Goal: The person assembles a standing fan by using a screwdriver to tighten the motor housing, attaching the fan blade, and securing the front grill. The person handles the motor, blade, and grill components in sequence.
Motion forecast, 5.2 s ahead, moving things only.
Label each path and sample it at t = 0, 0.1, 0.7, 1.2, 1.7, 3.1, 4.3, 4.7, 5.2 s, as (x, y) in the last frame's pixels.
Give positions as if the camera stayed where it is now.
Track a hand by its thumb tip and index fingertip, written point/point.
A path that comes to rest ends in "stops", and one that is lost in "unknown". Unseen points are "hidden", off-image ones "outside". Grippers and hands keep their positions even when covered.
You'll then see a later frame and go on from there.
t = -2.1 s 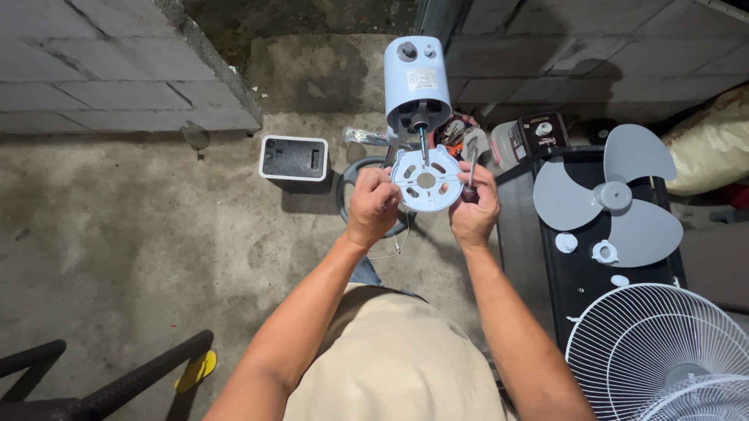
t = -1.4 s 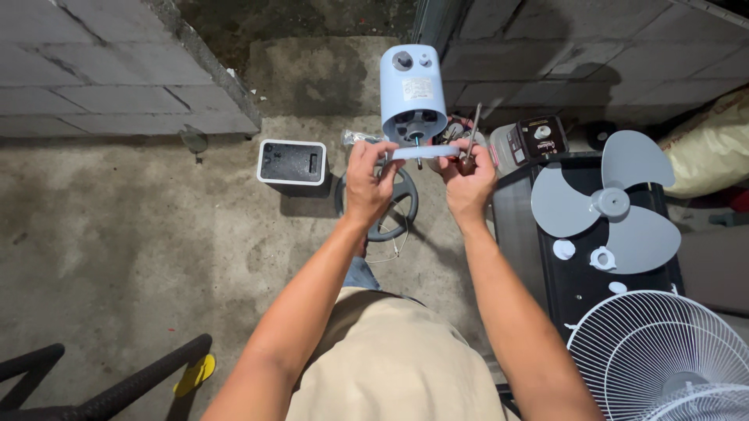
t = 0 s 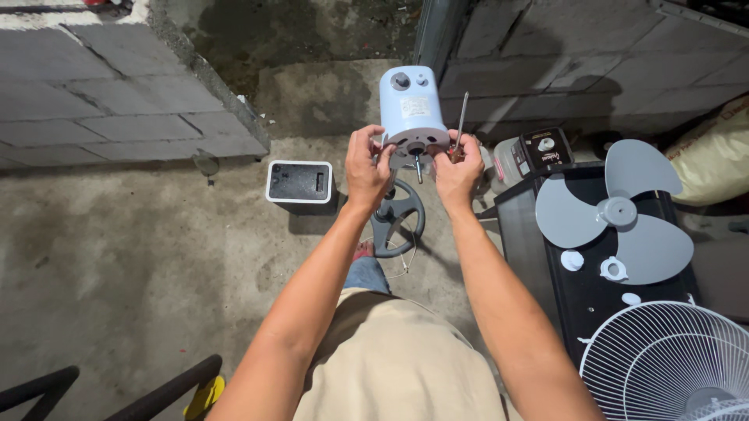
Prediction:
red-handled screwdriver: (458, 140) (458, 140) (454, 141) (454, 135) (456, 133) (446, 189) stops
left hand: (393, 146)/(382, 129) (392, 147)/(381, 123) (393, 147)/(388, 122) (393, 142)/(388, 119) (391, 141)/(387, 115) (403, 136)/(400, 117) (405, 137)/(402, 120) stops
right hand: (431, 147)/(445, 137) (431, 147)/(446, 137) (430, 145)/(447, 134) (429, 141)/(446, 130) (429, 138)/(446, 130) (444, 200)/(448, 179) (440, 192)/(445, 177) (440, 192)/(446, 176) (443, 186)/(442, 171)

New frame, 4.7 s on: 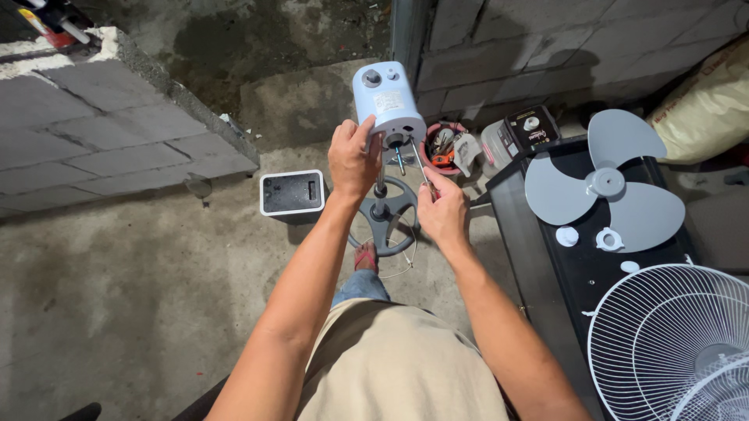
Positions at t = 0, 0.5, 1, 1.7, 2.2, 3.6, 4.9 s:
left hand: (380, 135)/(374, 118) (384, 133)/(377, 114) (419, 118)/(376, 48) (432, 113)/(385, 67) (432, 115)/(388, 69) (432, 112)/(387, 67) (426, 120)/(382, 76)
right hand: (423, 185)/(427, 169) (426, 178)/(424, 163) (416, 185)/(422, 177) (433, 177)/(433, 180) (437, 182)/(432, 188) stops

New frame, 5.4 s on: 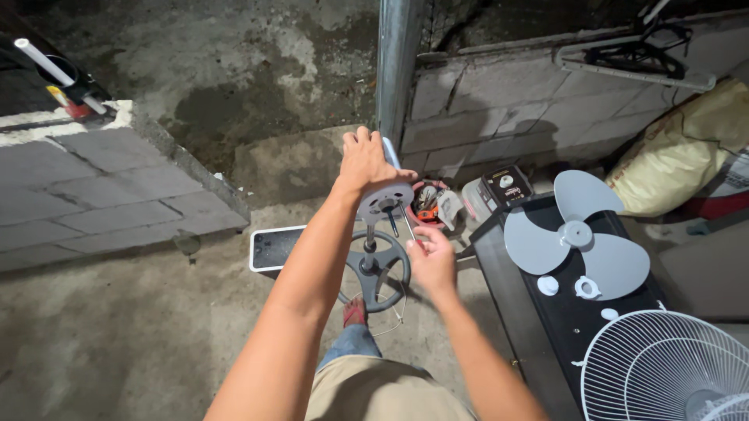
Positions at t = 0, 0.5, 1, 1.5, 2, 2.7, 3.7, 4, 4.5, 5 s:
red-handled screwdriver: (417, 243) (420, 251) (420, 260) (395, 286) (402, 289) (395, 286) (379, 255) stops
small metal screw: hidden hidden hidden (364, 242) (376, 247) (374, 239) (375, 217) (374, 215) hidden hidden
left hand: (414, 177)/(375, 142) (414, 166)/(378, 127) (342, 193)/(351, 187) (355, 236)/(359, 236) (370, 236)/(376, 245) (371, 230)/(377, 239) (371, 215)/(378, 217) (369, 215)/(377, 218) (357, 207)/(357, 223) (348, 225)/(381, 149)
right hand: (414, 242)/(414, 234) (422, 238)/(413, 236) (420, 257)/(416, 248) (392, 296)/(391, 280) (398, 297)/(399, 281) (397, 285)/(390, 276) (377, 258)/(376, 248) (376, 252)/(372, 244) (379, 252)/(379, 243) (380, 253)/(380, 244)

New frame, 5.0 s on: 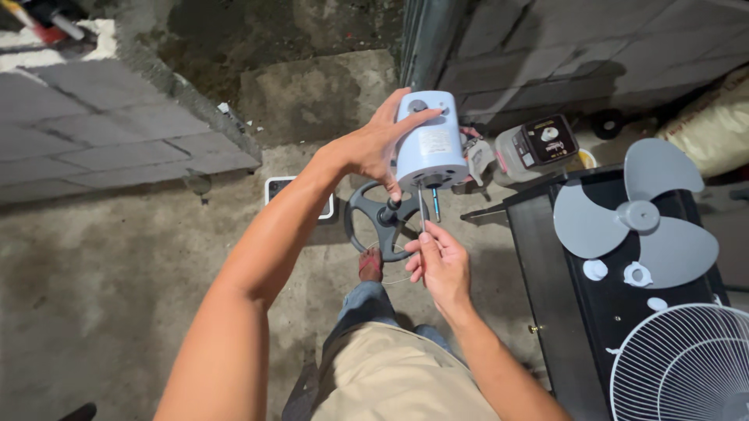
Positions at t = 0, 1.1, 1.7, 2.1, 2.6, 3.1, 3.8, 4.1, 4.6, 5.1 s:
red-handled screwdriver: (424, 232) (442, 229) (450, 231) (445, 231) (444, 234) (454, 232) (449, 233) (450, 233) (448, 233) (442, 234)
left hand: (390, 205)/(438, 112) (418, 193)/(430, 123) stops
right hand: (425, 236)/(423, 221) (441, 235)/(437, 220) (444, 237)/(446, 224) (441, 236)/(442, 222) (443, 239)/(444, 226) (464, 232)/(451, 229) (455, 233)/(454, 237) (447, 240)/(453, 237) (450, 234)/(443, 237) (439, 242)/(443, 231)

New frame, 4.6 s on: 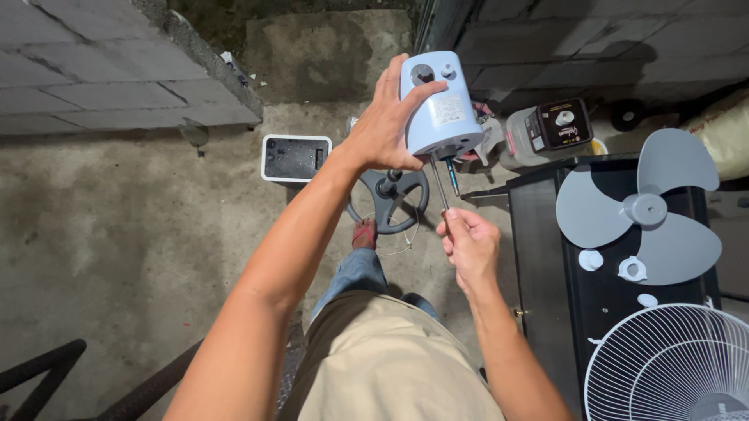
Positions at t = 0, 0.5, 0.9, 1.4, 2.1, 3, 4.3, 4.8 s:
right hand: (450, 211)/(442, 214) (437, 219)/(443, 207) (434, 220)/(439, 211) (452, 212)/(440, 217) (443, 211)/(441, 213) (442, 214)/(444, 211) (444, 207)/(432, 211) (446, 204)/(438, 202)

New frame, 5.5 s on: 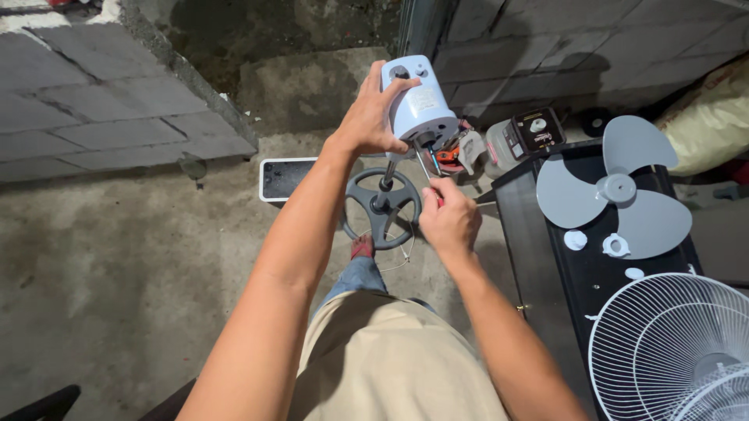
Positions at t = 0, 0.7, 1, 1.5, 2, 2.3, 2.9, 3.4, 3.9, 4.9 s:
red-handled screwdriver: (433, 191) (438, 191) (454, 185) (459, 187) (458, 186) stops
left hand: (402, 151)/(416, 82) (400, 150)/(414, 82) (398, 156)/(415, 79) (433, 140)/(452, 96) (447, 143)/(451, 89) (443, 141)/(450, 93) (444, 141)/(450, 96) (443, 140)/(451, 95) (439, 137)/(448, 94) (433, 141)/(443, 98)
right hand: (432, 183)/(434, 179) (439, 177)/(437, 180) (456, 196)/(457, 184) (453, 188)/(457, 177) (450, 188)/(457, 174) (451, 189)/(456, 176) (452, 185)/(453, 174) (455, 185)/(460, 172) (453, 186)/(457, 180) (446, 183)/(449, 169)

